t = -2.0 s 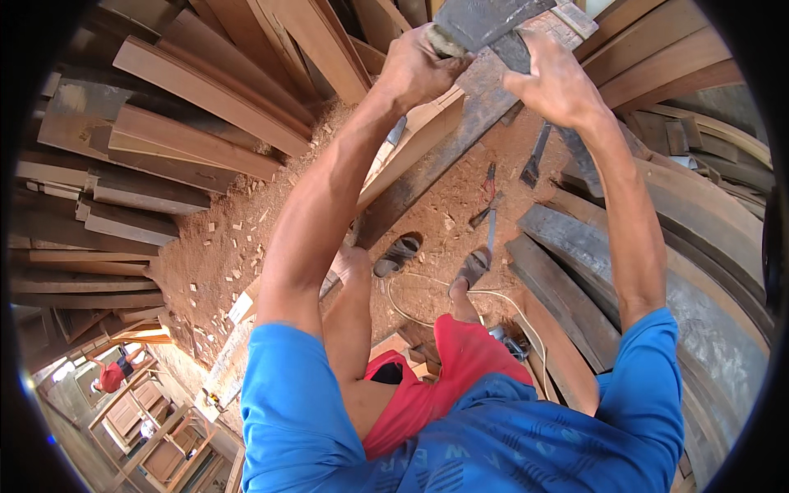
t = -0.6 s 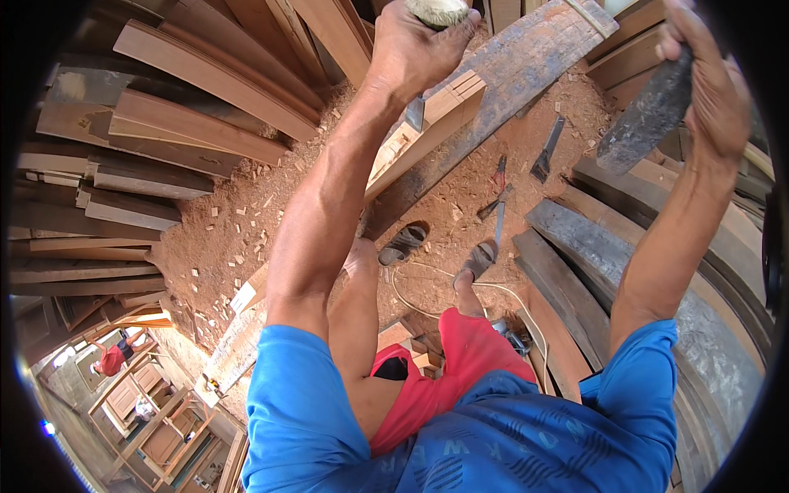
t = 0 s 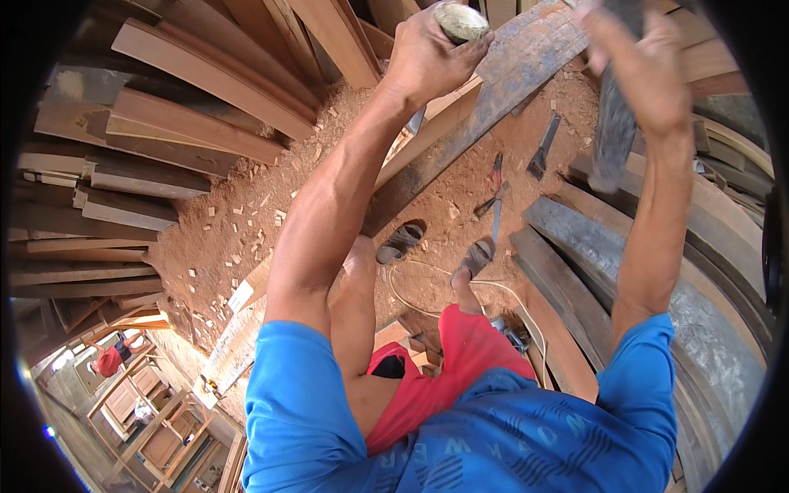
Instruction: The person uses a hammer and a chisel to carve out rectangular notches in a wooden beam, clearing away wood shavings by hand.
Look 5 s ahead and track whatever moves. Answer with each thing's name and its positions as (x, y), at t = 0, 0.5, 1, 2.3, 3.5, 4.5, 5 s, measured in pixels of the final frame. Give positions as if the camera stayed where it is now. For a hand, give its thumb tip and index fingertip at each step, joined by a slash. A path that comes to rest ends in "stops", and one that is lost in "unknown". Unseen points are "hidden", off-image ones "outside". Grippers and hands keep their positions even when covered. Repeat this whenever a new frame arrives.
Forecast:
dark square-headed hammer: (620, 80) (637, 82) (640, 92) (559, 82) (560, 65) (527, 76) (634, 113)
wide chisel with frayed handle: (444, 57) (457, 58) (458, 63) (438, 74) (440, 76) (443, 90) (418, 62)
left hand: (482, 40)/(474, 32) (504, 46)/(496, 38) (513, 60)/(501, 54) (488, 65)/(472, 59) (487, 66)/(472, 55) (492, 85)/(479, 73) (468, 44)/(452, 44)
right hand: (566, 15)/(565, 12) outside (619, 3)/(621, 16) (531, 85)/(529, 71) (543, 54)/(548, 50) (523, 83)/(530, 65) (596, 96)/(600, 82)

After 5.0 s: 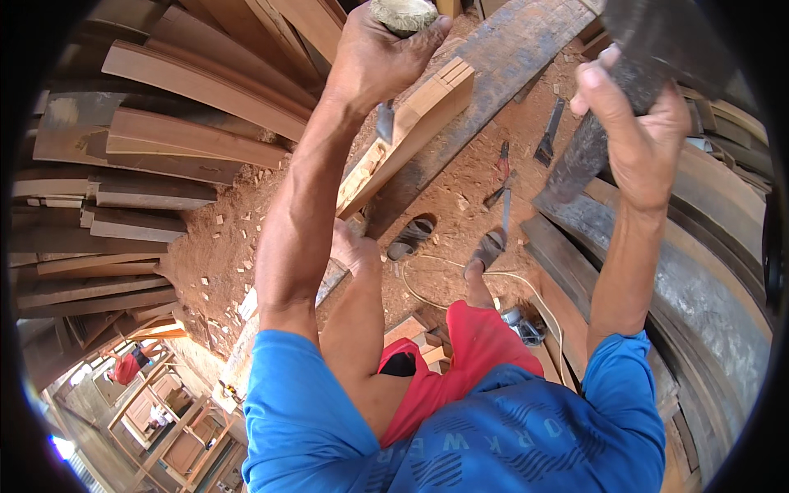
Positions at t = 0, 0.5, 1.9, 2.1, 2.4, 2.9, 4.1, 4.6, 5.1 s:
dark square-headed hammer: (631, 89) (619, 79) (574, 79) (573, 66) (528, 69) (535, 49) (545, 73) (563, 87) (579, 78)
wide chisel with frayed handle: (397, 57) (414, 63) (412, 70) (412, 73) (416, 83) (404, 70) (418, 82) (407, 70) (399, 75)
left hand: (447, 32)/(430, 34) (458, 37)/(443, 28) (453, 37)/(439, 32) (456, 45)/(442, 38) (465, 56)/(452, 47) (447, 49)/(435, 39) (466, 67)/(445, 61) (454, 52)/(443, 37) (433, 51)/(422, 45)
right hand: (588, 73)/(591, 57) (585, 36)/(585, 31) (529, 40)/(532, 37) (526, 36)/(532, 36) (496, 68)/(505, 61) (495, 39)/(509, 29) (514, 35)/(515, 34) (532, 55)/(538, 51) (532, 34)/(542, 36)

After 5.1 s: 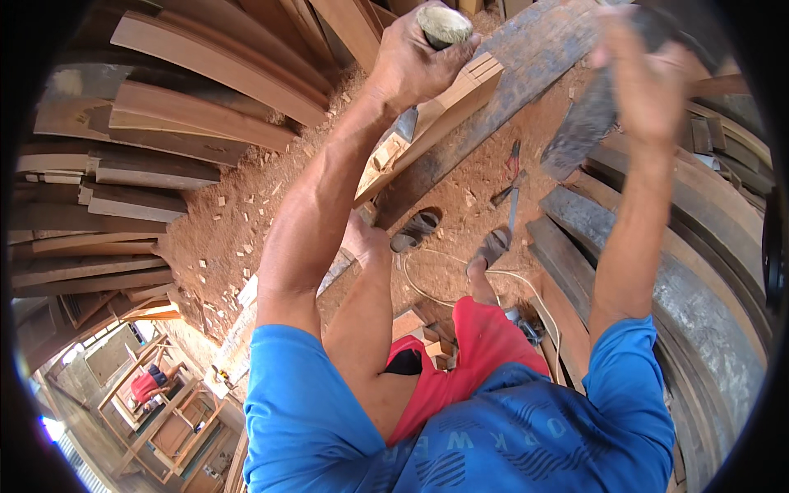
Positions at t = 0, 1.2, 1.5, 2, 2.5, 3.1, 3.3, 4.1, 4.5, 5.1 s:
dark square-headed hammer: (610, 86) (540, 53) (583, 75) (503, 58) (584, 103) (602, 87) (528, 67) (493, 77) (519, 72) (544, 142)
wide chisel with frayed handle: (428, 64) (422, 76) (428, 75) (423, 88) (438, 95) (414, 85) (414, 94) (412, 99) (420, 103) (394, 95)
left hand: (465, 43)/(455, 36) (471, 56)/(455, 51) (483, 66)/(466, 63) (480, 75)/(458, 71) (494, 78)/(474, 75) (460, 68)/(440, 64) (463, 74)/(446, 66) (469, 90)/(450, 79) (473, 93)/(455, 81) (452, 80)/(435, 73)
right hand: (569, 38)/(576, 41) (527, 46)/(549, 51) (563, 13)/(575, 26) (519, 58)/(530, 51) (549, 88)/(554, 85) (562, 36)/(578, 63) (505, 70)/(517, 57) (499, 62)/(518, 69) (508, 63)/(525, 73) (516, 136)/(520, 140)

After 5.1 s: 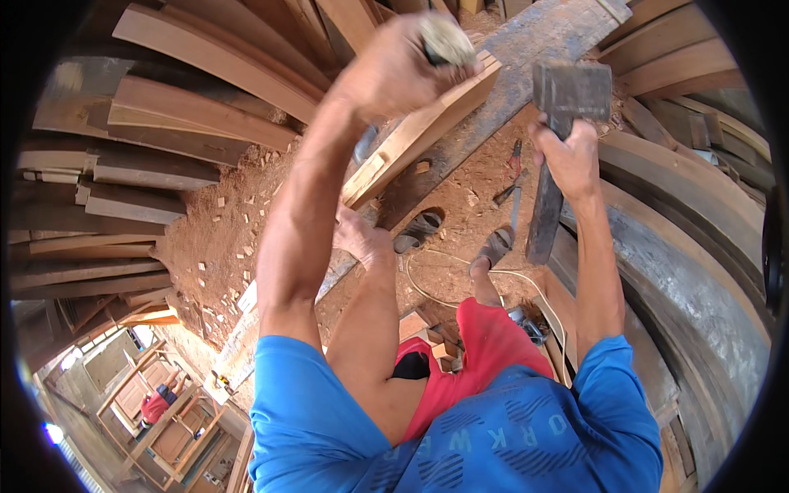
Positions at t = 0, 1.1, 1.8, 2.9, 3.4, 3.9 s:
dark square-headed hammer: (560, 136) (511, 234) (523, 223) (582, 59) (603, 67) (597, 57)
wide chisel with frayed handle: (417, 80) (352, 160) (371, 87) (432, 72) (443, 76) (437, 76)
left hand: (475, 67)/(458, 61) (394, 153)/(383, 139) (415, 87)/(404, 69) (480, 60)/(475, 50) (498, 72)/(486, 66) (482, 63)/(471, 58)
right hand: (533, 128)/(536, 133) (494, 230)/(499, 239) (505, 216)/(508, 219) (557, 27)/(560, 35) (581, 7)/(582, 18) (555, 3)/(568, 30)

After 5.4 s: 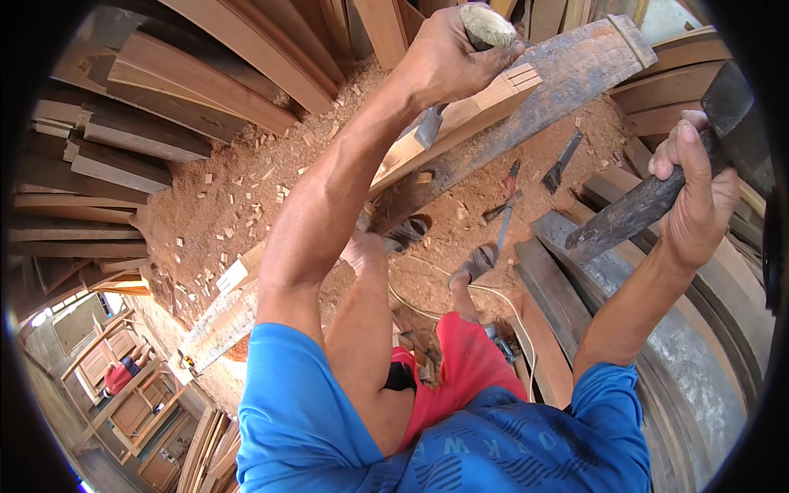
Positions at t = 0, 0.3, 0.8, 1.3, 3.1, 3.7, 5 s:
dark square-headed hammer: (666, 187) (665, 169) (636, 129) (553, 89) (541, 112) (558, 151) (568, 127)
wide chisel with frayed handle: (462, 67) (444, 82) (445, 74) (455, 95) (449, 114) (432, 119) (427, 115)
left hand: (519, 53)/(507, 48) (505, 70)/(482, 67) (506, 67)/(491, 61) (512, 88)/(498, 74) (500, 114)/(492, 95) (492, 120)/(476, 105) (480, 108)/(464, 96)
right hand: (685, 130)/(682, 116) (690, 98)/(684, 89) (603, 93)/(604, 88) (549, 87)/(570, 95) (534, 103)/(554, 118) (531, 134)/(532, 139) (530, 100)/(537, 104)

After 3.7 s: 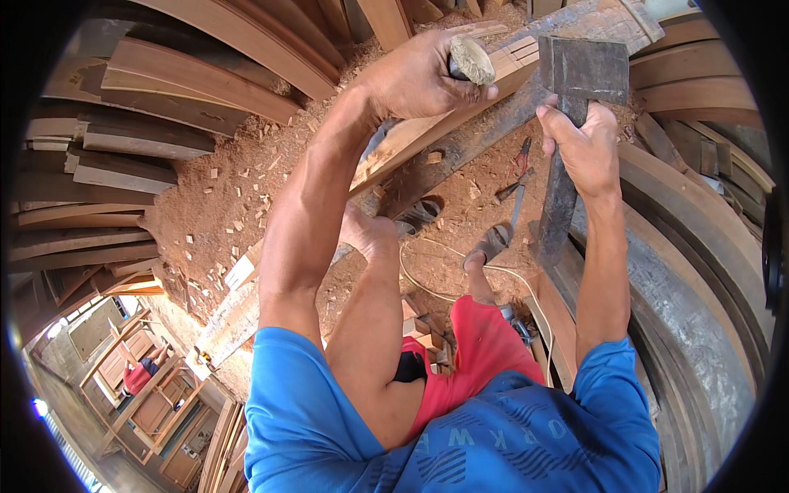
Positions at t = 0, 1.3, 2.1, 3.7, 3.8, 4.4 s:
dark square-headed hammer: (572, 123) (582, 97) (540, 85) (528, 259) (528, 262) (523, 248)
wide chisel with frayed handle: (436, 94) (431, 90) (431, 97) (301, 174) (297, 172) (363, 133)
left hand: (501, 92)/(482, 77) (487, 80)/(469, 69) (491, 90)/(472, 75) (351, 166)/(355, 157) (343, 161)/(348, 152) (418, 129)/(408, 110)
right hand: (543, 106)/(545, 111) (540, 69)/(547, 74) (519, 84)/(531, 77) (519, 247)/(519, 250) (514, 252)/(514, 256) (504, 243)/(509, 245)

